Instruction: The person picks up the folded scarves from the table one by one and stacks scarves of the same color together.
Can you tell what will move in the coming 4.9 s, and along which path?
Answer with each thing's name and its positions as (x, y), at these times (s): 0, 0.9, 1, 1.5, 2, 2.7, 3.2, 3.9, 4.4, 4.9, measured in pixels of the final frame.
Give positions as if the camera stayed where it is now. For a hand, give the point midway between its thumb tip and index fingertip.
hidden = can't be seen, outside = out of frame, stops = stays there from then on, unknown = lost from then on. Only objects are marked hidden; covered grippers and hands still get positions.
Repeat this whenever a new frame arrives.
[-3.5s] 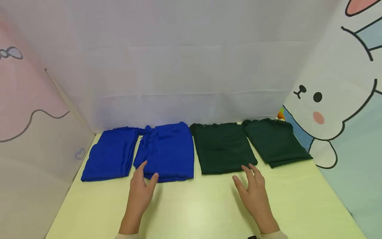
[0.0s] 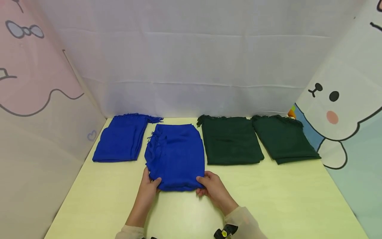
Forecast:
left hand: (155, 170) (137, 166) (131, 165) (86, 159) (83, 155) (92, 147) (100, 149) (106, 154) (103, 158) (105, 162)
right hand: (196, 177) (195, 167) (192, 166) (181, 166) (173, 167) (145, 144) (140, 146) (139, 153) (136, 150) (132, 154)

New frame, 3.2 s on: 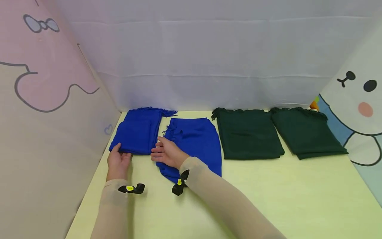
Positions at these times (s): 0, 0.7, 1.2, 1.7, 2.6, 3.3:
left hand: (117, 144) (123, 148) (121, 153) (122, 156) (123, 151) (121, 139)
right hand: (156, 141) (154, 148) (152, 144) (148, 149) (155, 143) (155, 133)

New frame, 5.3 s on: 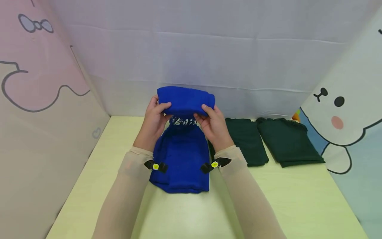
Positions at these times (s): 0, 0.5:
left hand: (167, 98) (168, 107)
right hand: (203, 102) (202, 110)

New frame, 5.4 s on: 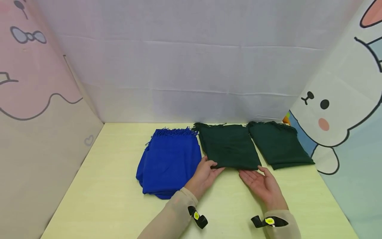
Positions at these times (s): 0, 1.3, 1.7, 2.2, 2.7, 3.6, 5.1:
folded dark green scarf: (229, 146) (230, 153) (232, 158) (233, 163) (235, 167) (234, 162) (234, 162)
left hand: (213, 158) (210, 165) (212, 170) (213, 176) (214, 179) (211, 175) (230, 162)
right hand: (252, 166) (256, 169) (258, 173) (262, 180) (267, 186) (298, 173) (307, 149)

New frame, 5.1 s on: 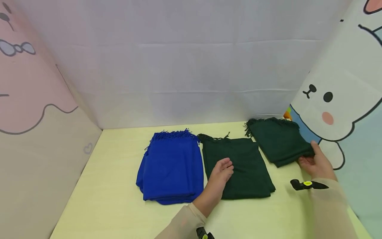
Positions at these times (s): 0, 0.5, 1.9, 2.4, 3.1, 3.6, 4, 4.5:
folded dark green scarf: (279, 141) (279, 141) (281, 145) (285, 143) (294, 144) (297, 136) (285, 132) hidden
left hand: (231, 163) (259, 161) (269, 159) (271, 154) (272, 141) (270, 133) (258, 129) unknown
right hand: (310, 145) (305, 146) (299, 151) unknown

